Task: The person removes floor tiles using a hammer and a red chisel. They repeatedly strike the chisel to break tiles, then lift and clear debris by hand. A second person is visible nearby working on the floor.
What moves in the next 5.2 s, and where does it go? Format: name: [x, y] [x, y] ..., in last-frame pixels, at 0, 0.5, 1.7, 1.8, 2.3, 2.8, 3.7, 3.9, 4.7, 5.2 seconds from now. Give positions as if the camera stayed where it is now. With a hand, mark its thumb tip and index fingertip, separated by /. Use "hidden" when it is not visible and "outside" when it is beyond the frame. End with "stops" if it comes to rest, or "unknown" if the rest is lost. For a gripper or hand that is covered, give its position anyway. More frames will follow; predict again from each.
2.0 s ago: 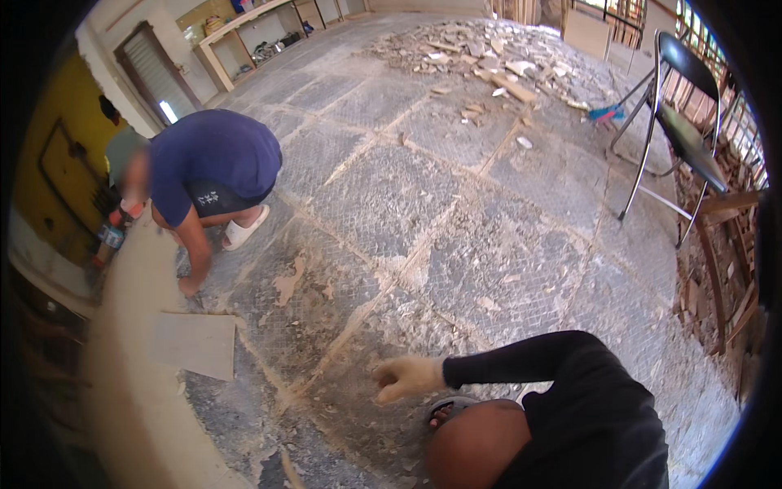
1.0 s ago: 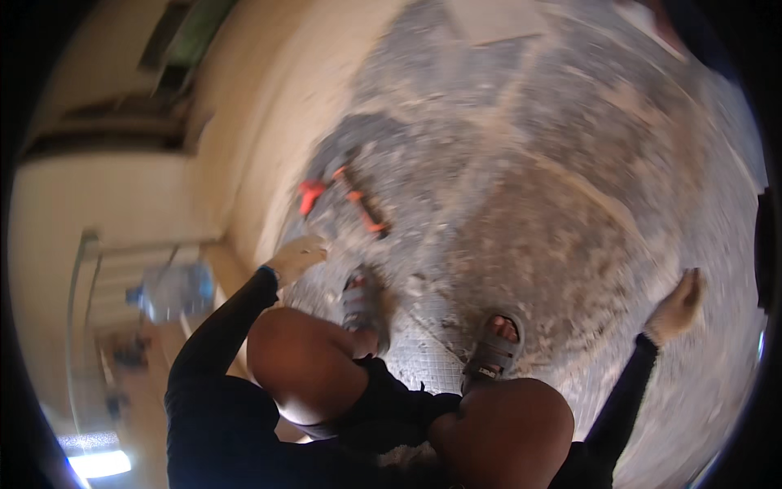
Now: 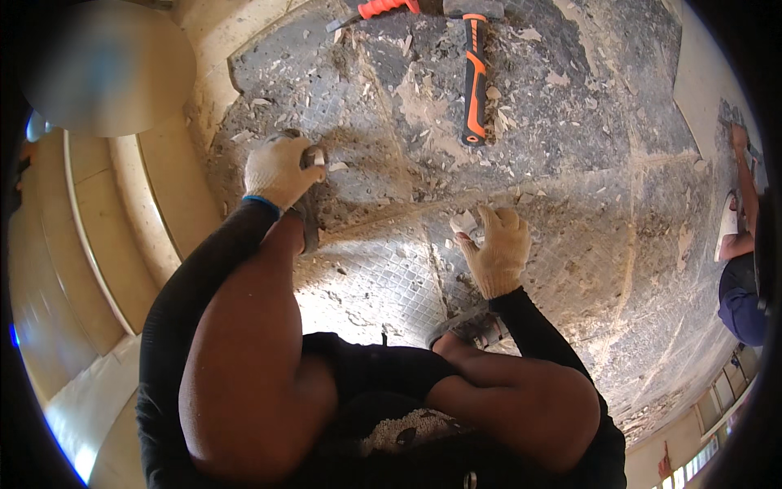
left hand: [320, 174]/[308, 150] [330, 170]/[307, 158] [325, 170]/[316, 160] [323, 169]/[314, 161] [459, 240]/[468, 222] [340, 158]/[346, 123] [254, 147]/[249, 133] [256, 146]/[256, 138] [270, 120]/[271, 106] [307, 111]/[305, 92]
right hand: [466, 233]/[479, 209] [462, 241]/[470, 232] [487, 253]/[491, 241] [483, 251]/[486, 239] [531, 221]/[512, 220] [559, 281]/[559, 276] [622, 224]/[630, 192] [584, 170]/[579, 130] [472, 202]/[479, 178] [472, 180]/[475, 173]

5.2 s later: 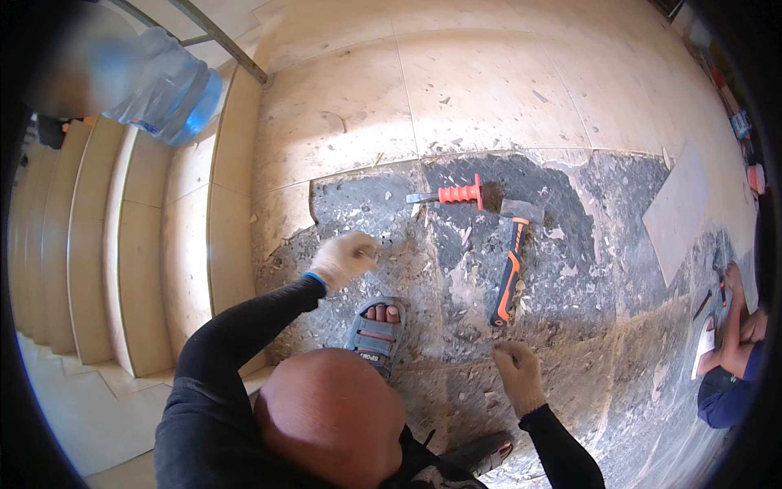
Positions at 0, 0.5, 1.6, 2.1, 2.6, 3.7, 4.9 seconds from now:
hammer with orange and black handle: [513, 260] [513, 260] [513, 260] [513, 260] [513, 260] [513, 260] [511, 227]
red chisel with hand guard: [455, 193] [455, 193] [455, 193] [455, 193] [455, 193] [459, 203] [348, 192]
left hand: [373, 266]/[374, 247] [366, 158]/[345, 152] [334, 157]/[329, 146] [351, 159]/[345, 156] [480, 324]/[487, 311] [466, 210]/[466, 198] [366, 196]/[361, 185]
right hand: [493, 352]/[494, 345] [475, 312]/[463, 330] [476, 339]/[471, 347] [482, 346]/[475, 353] [507, 311]/[489, 301] [608, 394]/[613, 392] [486, 253]/[492, 250]

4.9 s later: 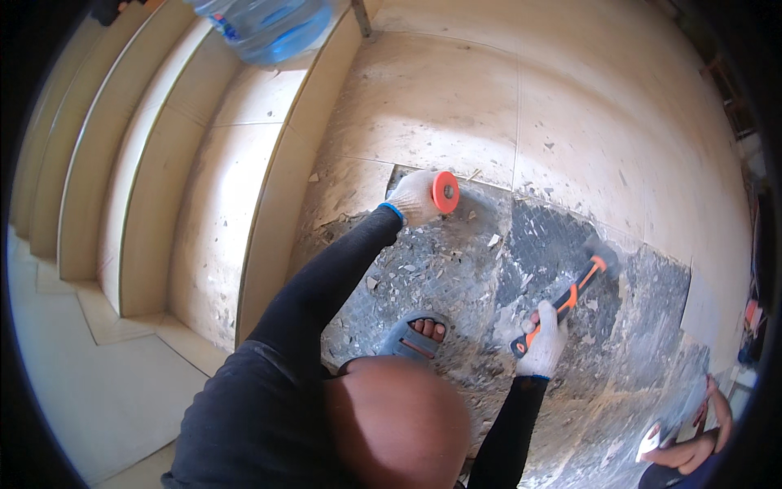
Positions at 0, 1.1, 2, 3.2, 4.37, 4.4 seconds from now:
hammer with orange and black handle: [572, 292] [508, 266] [565, 272] [515, 293] stops
red chisel with hand guard: [428, 192] [425, 190] [429, 199] [413, 216] stops
left hand: [446, 204]/[443, 190] [443, 201]/[439, 189] [442, 208]/[441, 193] [344, 226]/[335, 202] [487, 243]/[477, 233] [488, 243]/[477, 231]
right hand: [542, 306]/[545, 303] [481, 287]/[479, 293] [514, 278]/[510, 282] [503, 313]/[516, 313] [629, 416]/[640, 409] [616, 401]/[628, 393]

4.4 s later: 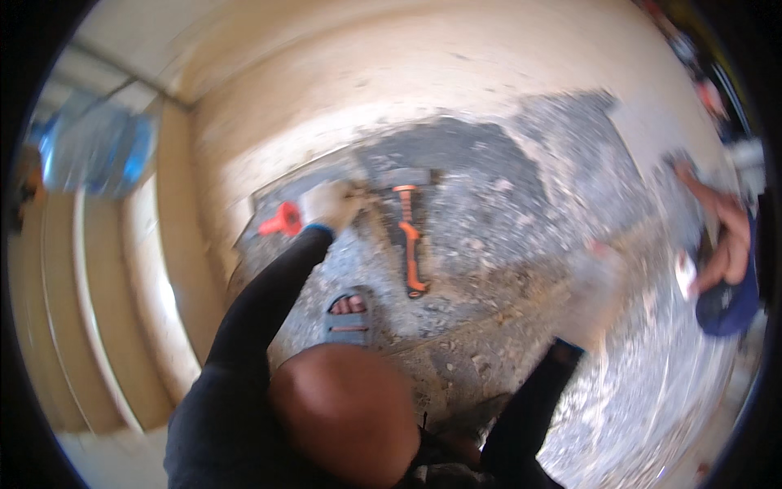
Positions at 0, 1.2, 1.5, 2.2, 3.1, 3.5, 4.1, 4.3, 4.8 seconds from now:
hammer with orange and black handle: [409, 230] [409, 230] [411, 224] [404, 216] [390, 180] [351, 209] [322, 237] [366, 205] [393, 201]
red chisel with hand guard: [276, 224] [276, 224] [278, 225] [290, 203] [286, 188] [284, 189] [265, 204] stops
left hand: [363, 201]/[351, 197] [302, 268]/[266, 246] [303, 242]/[276, 208] [315, 209]/[308, 192] [305, 187]/[299, 175] [301, 189]/[297, 177] [276, 209]/[274, 193] [280, 212]/[273, 192] [283, 204]/[280, 189]
right hand: [588, 262]/[600, 245] [491, 258]/[504, 250] [406, 260]/[433, 238] [407, 234]/[408, 238] [370, 217]/[378, 220] [346, 242]/[357, 243] [324, 270]/[336, 270] [357, 242]/[367, 243] [388, 227]/[396, 230]

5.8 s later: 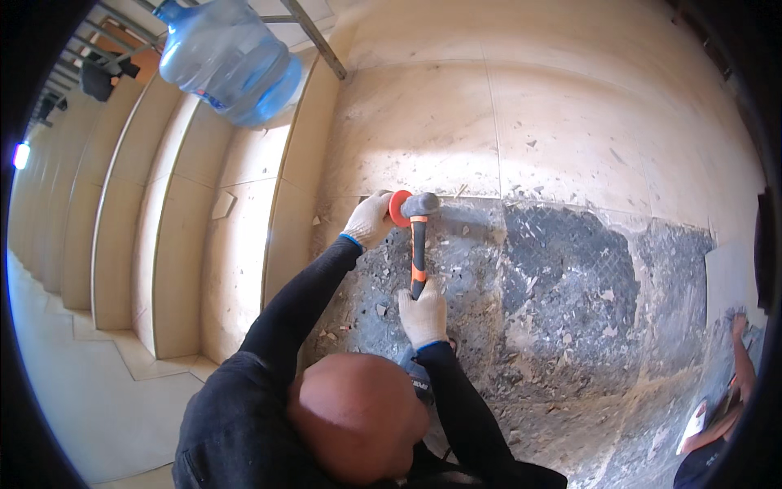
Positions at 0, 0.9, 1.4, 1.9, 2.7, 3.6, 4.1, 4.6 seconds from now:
hammer with orange and black handle: [418, 259] [467, 248] [538, 251] [400, 254] [474, 225] [507, 241] [488, 238] [486, 263]
red chisel with hand guard: [382, 210] [375, 221] [365, 209] [346, 206] [359, 203] [362, 207] [352, 222] [353, 221]
left hand: [397, 217]/[400, 202] [388, 227]/[392, 211] [379, 211]/[375, 195] [362, 207]/[361, 191] [372, 210]/[370, 194] [373, 213]/[372, 198] [361, 232]/[361, 210] [362, 227]/[363, 216]
right hand: [424, 272]/[434, 272] [441, 282]/[450, 278] [513, 273]/[517, 280] [394, 278]/[406, 275] [444, 256]/[450, 257] [453, 249]/[462, 249] [463, 265]/[468, 265] [467, 282]/[472, 290]

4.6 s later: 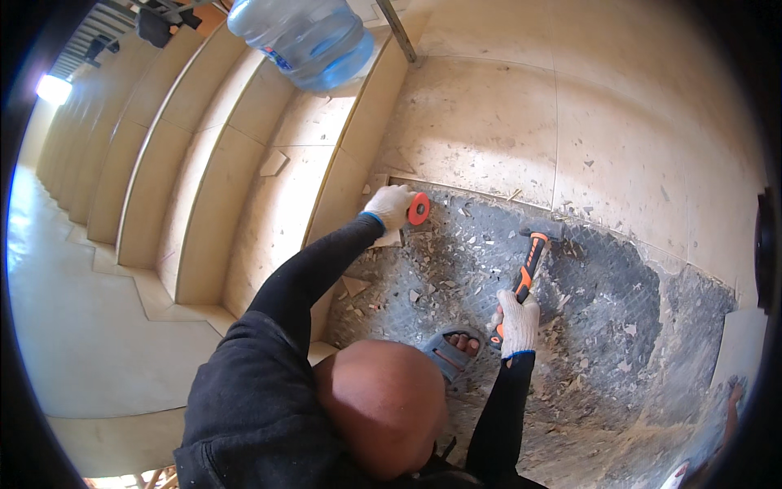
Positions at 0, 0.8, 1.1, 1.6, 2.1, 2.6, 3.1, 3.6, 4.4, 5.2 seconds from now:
hammer with orange and black handle: [525, 275] [444, 274] [541, 258] [428, 268] [502, 273] stops
left hand: [410, 214]/[411, 204] [393, 201]/[402, 188] [329, 160]/[313, 150] [333, 159]/[313, 152] [336, 163]/[314, 151] [338, 169]/[315, 153] [296, 155]/[272, 162] [297, 159]/[278, 165] [305, 155]/[281, 165] [302, 153]/[287, 165]
right hand: [503, 290]/[506, 298] [423, 290]/[428, 297] [498, 261]/[499, 264] [417, 298]/[421, 302] [480, 291]/[494, 301] [507, 286]/[520, 273] [437, 177]/[439, 165] [330, 133]/[329, 110] [337, 105]/[335, 103] [346, 151]/[342, 145]

